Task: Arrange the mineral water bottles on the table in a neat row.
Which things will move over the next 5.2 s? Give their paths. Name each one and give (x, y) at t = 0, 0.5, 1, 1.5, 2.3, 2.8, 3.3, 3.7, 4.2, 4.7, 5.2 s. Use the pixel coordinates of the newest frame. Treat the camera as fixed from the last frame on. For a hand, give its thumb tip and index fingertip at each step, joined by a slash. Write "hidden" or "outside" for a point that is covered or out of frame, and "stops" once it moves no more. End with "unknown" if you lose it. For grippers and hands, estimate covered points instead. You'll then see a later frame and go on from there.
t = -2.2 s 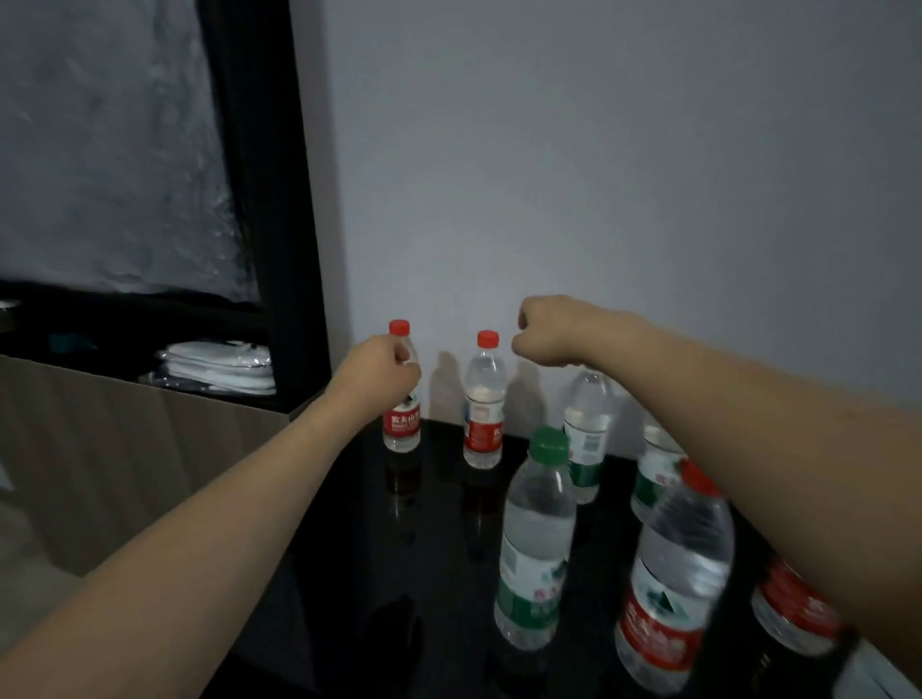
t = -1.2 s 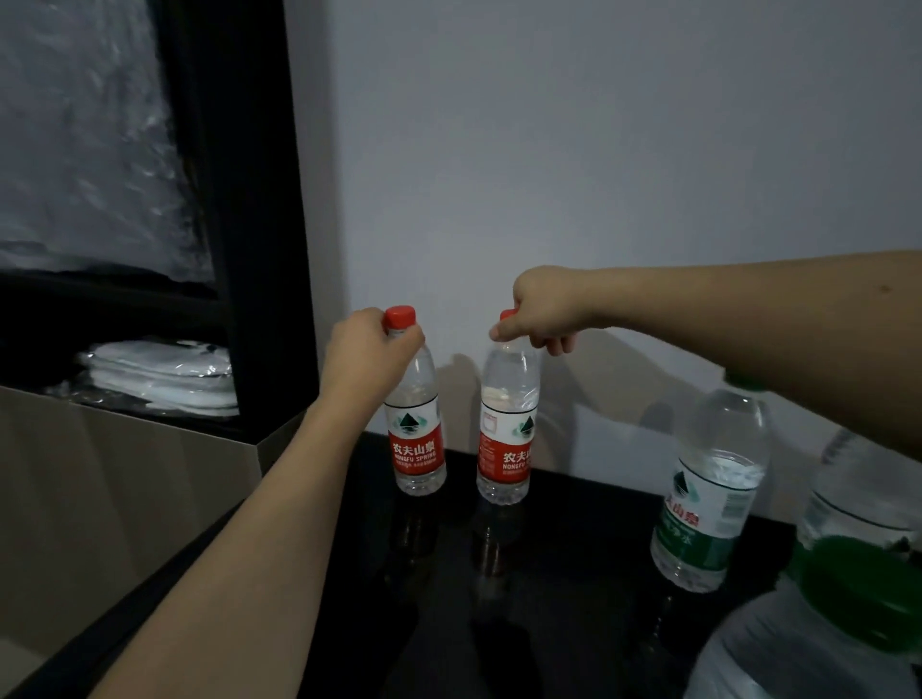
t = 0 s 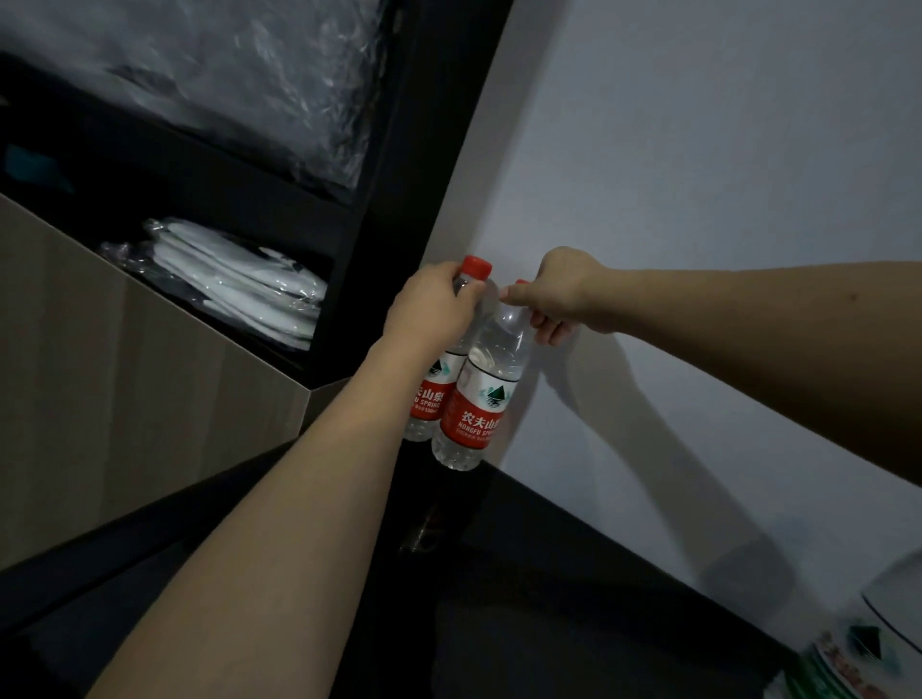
red-capped water bottle: (441, 360) (445, 360) (447, 357) (588, 358) stops
red-capped water bottle: (486, 382) (491, 383) (493, 383) (568, 399) stops
green-capped water bottle: (860, 646) (860, 646) (860, 646) (860, 646) (878, 640) (737, 488) (588, 423) (558, 417) (559, 417) (567, 419) (755, 470)
green-capped water bottle: outside outside outside outside outside outside (684, 468) (637, 454) (609, 440) (604, 440) (594, 472)
left hand: (481, 279)/(475, 279) (483, 282)/(469, 274) (482, 285)/(471, 278) (590, 237)/(542, 216) outside (840, 376)/(781, 367) (653, 334)/(614, 319) (602, 330)/(593, 314) (598, 330)/(579, 312) (596, 333)/(577, 320) (718, 243)/(658, 241)
right hand: (502, 296)/(534, 314) (498, 299)/(533, 319) (491, 291)/(536, 318) (824, 286)/(821, 310) outside outside (689, 378)/(744, 391) (647, 373)/(690, 382) (626, 361)/(660, 373) (615, 356)/(654, 373) (913, 308)/outside

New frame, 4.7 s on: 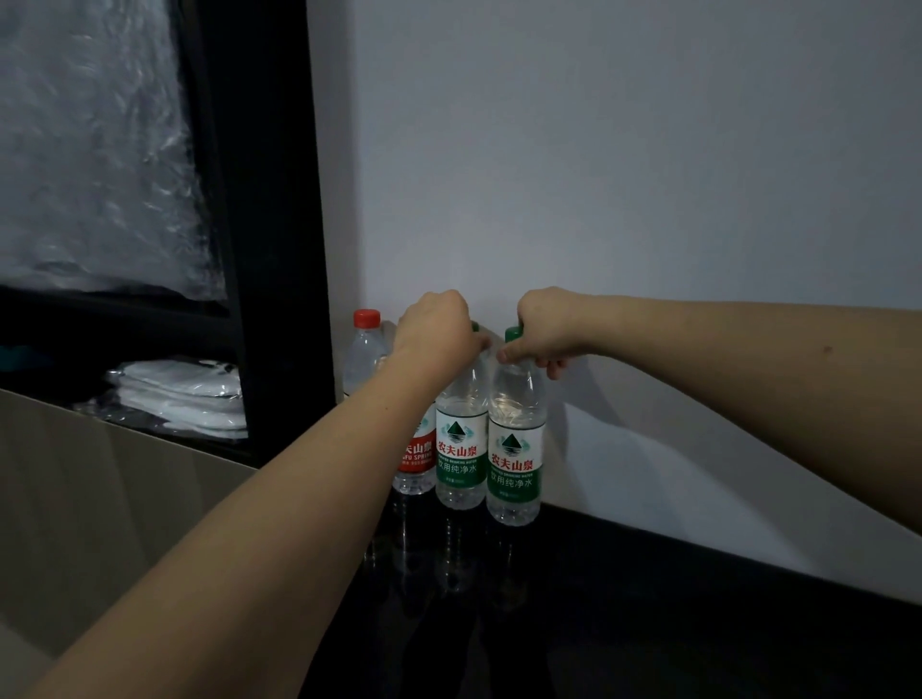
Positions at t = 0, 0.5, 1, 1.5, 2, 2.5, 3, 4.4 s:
green-capped water bottle: (461, 428) (490, 440) stops
green-capped water bottle: (516, 431) (586, 494) stops
green-capped water bottle: outside outside outside outside outside (715, 632) (592, 458) (579, 445)
red-capped water bottle: outside outside outside outside outside outside (688, 463) (651, 459)
left hand: (485, 338)/(457, 336) (492, 254)/(458, 263) unknown
right hand: (497, 355)/(533, 359) (619, 269)/(691, 263) unknown

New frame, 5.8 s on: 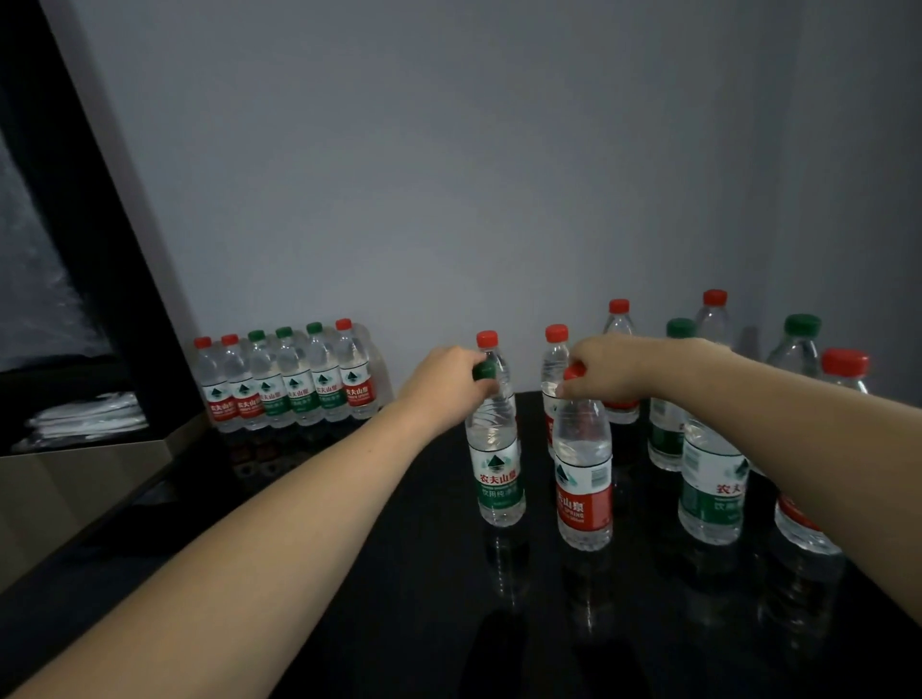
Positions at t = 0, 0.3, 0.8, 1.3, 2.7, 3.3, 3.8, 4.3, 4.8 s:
green-capped water bottle: (494, 447) (496, 446) (423, 420) (302, 347) (375, 359) (380, 351) stops
red-capped water bottle: (582, 461) (581, 461) (526, 423) (382, 337) (400, 354) (408, 360) stops
red-capped water bottle: (490, 350) (490, 350) (490, 350) (490, 350) (490, 350) (490, 350) (490, 350) (488, 381) (459, 360)
red-capped water bottle: (556, 368) (556, 368) (556, 368) (556, 368) (556, 368) (556, 368) (556, 368) (558, 390) (507, 361)
left hand: (497, 383)/(494, 383) (499, 375)/(488, 372) (430, 339)/(418, 334) (315, 272)/(309, 266) (378, 324)/(374, 319) (372, 310)/(365, 299) (427, 306)/(425, 298) (497, 344)/(487, 334) (466, 326)/(461, 310)
right hand: (550, 391)/(574, 385) (544, 394)/(582, 387) (498, 349)/(526, 339) (375, 272)/(403, 269) (393, 327)/(407, 321) (399, 311)/(419, 302) (512, 308)/(528, 306) (546, 348)/(559, 337) (497, 322)/(503, 312)

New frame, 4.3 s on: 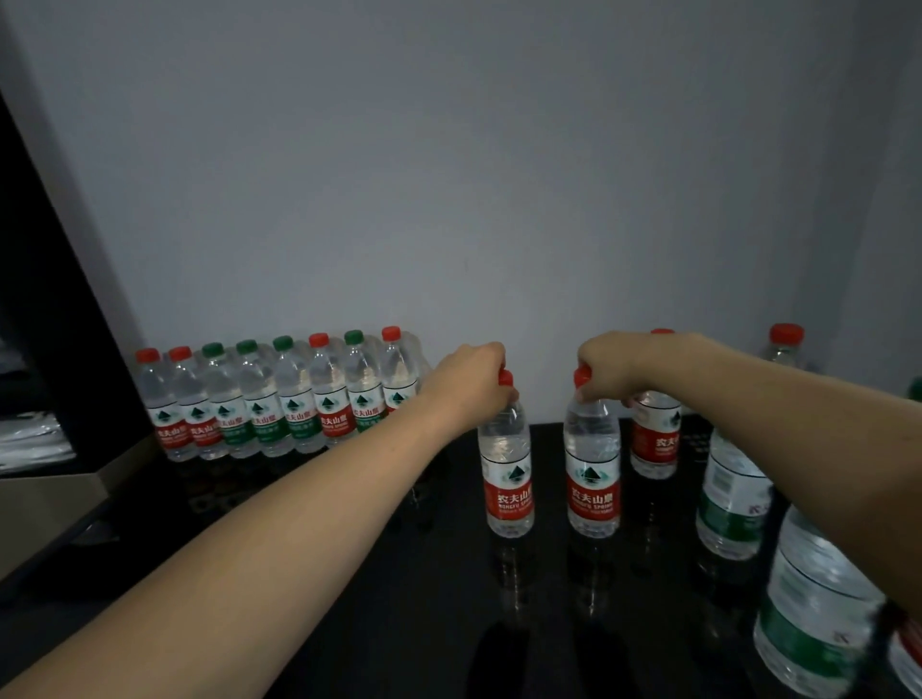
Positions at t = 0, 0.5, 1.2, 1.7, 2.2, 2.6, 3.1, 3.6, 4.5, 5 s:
red-capped water bottle: (506, 458) (466, 414) (436, 387) (435, 388) (434, 388) (438, 350) stops
red-capped water bottle: (592, 455) (523, 407) (472, 385) (471, 385) (466, 382) (477, 389) stops
red-capped water bottle: (655, 422) (655, 422) (655, 422) (655, 422) (655, 422) (655, 422) (655, 422) (662, 412) (653, 411) (568, 372)
red-capped water bottle: (796, 381) (796, 381) (796, 381) (796, 381) (796, 381) (796, 381) (796, 381) (781, 403) (772, 391) (667, 343)
left hand: (512, 389)/(499, 374) (470, 357)/(464, 334) (432, 337)/(430, 327) (430, 336)/(429, 327) (431, 325)/(426, 308) (441, 321)/(440, 293) (557, 319)/(546, 304) (685, 333)/(659, 316) (663, 343)/(649, 340) (576, 310)/(571, 292)
right hand: (576, 396)/(591, 380) (510, 354)/(517, 340) (463, 341)/(465, 329) (460, 340)/(461, 327) (455, 331)/(467, 299) (516, 318)/(524, 282) (695, 316)/(697, 291) (771, 334)/(777, 311) (739, 347)/(759, 337) (652, 279)/(682, 279)

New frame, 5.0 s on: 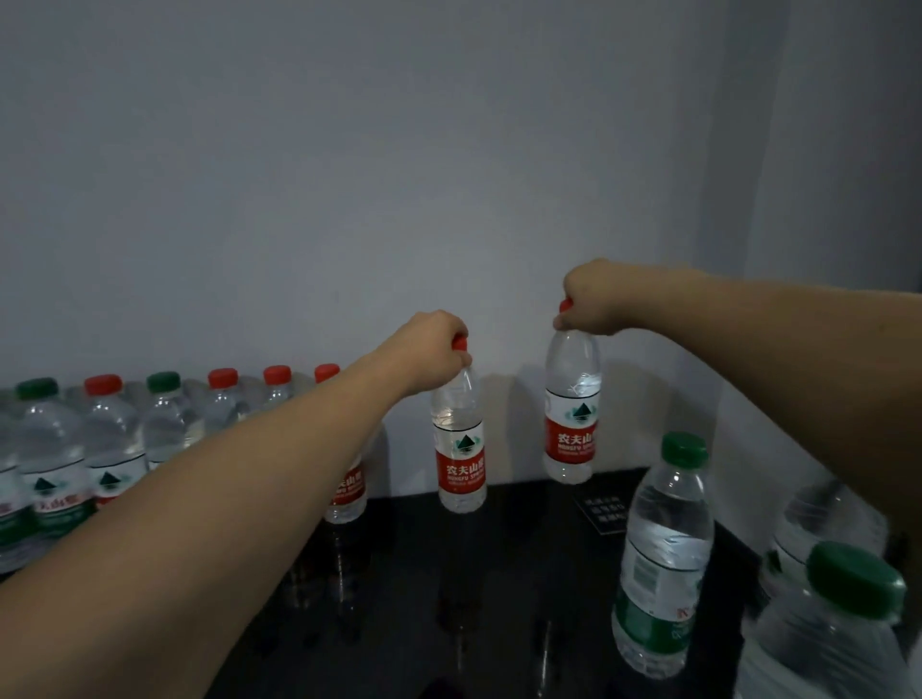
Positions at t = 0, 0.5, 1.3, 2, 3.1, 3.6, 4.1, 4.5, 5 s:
red-capped water bottle: (458, 429) (389, 444) (386, 450) (400, 460) stops
red-capped water bottle: (572, 396) (438, 443) (426, 439) (468, 459) stops
green-capped water bottle: (664, 559) (664, 559) (664, 559) (664, 559) (665, 565) (614, 509) (521, 459) (494, 434) (473, 435)
green-capped water bottle: (824, 530) (824, 530) (824, 530) (824, 530) (823, 577) (772, 473) (630, 457) (551, 431) (527, 428)
left hand: (468, 353)/(462, 331) (392, 376)/(386, 383) (392, 372)/(386, 373) (521, 346)/(499, 323) (715, 462)/(681, 456) (642, 384)/(602, 373) (532, 360)/(524, 353) (503, 365)/(494, 357) (484, 367)/(470, 361)
right hand: (553, 320)/(584, 322) (434, 377)/(459, 374) (412, 376)/(437, 372) (706, 375)/(724, 374) (817, 463)/(881, 483) (790, 368)/(808, 382) (621, 374)/(623, 356) (548, 373)/(552, 359) (527, 370)/(529, 356)

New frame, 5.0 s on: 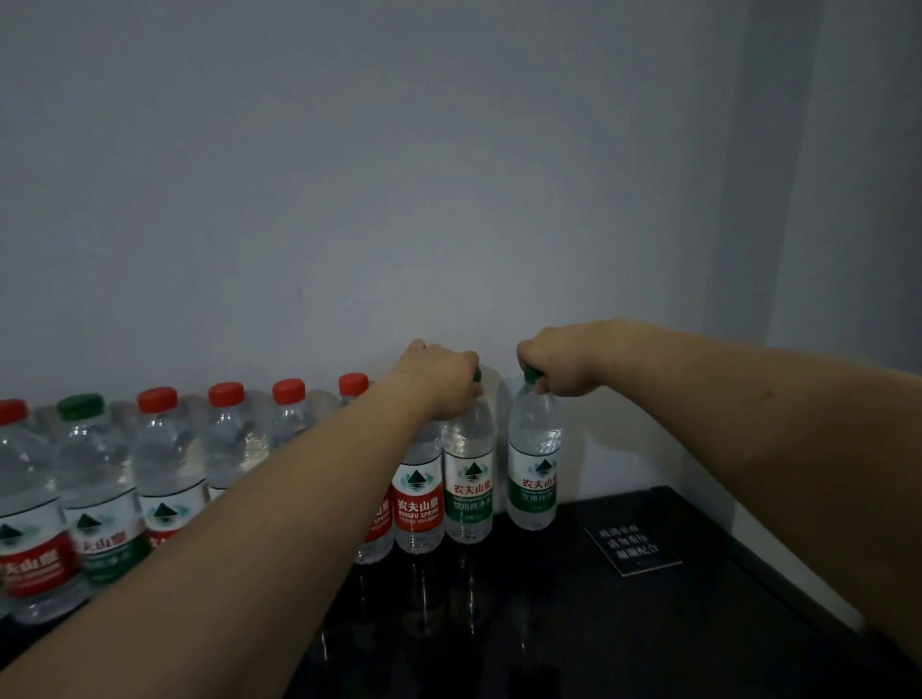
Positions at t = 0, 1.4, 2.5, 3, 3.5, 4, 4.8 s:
green-capped water bottle: (468, 461) (534, 483) stops
green-capped water bottle: (533, 451) (592, 474) stops
green-capped water bottle: outside outside outside (775, 663) (621, 459) (580, 453) (568, 449)
red-capped water bottle: outside outside outside (810, 596) (659, 440) (630, 443) (602, 439)
left hand: (479, 379)/(462, 372) (479, 362)/(464, 327) outside (819, 507)/(772, 471) (639, 381)/(618, 367) (596, 386)/(580, 369) (575, 368)/(574, 348)
right hand: (531, 381)/(532, 364) (611, 336)/(611, 316) outside (887, 484)/(875, 453) (680, 366)/(680, 352) (639, 382)/(636, 359) (605, 371)/(600, 346)

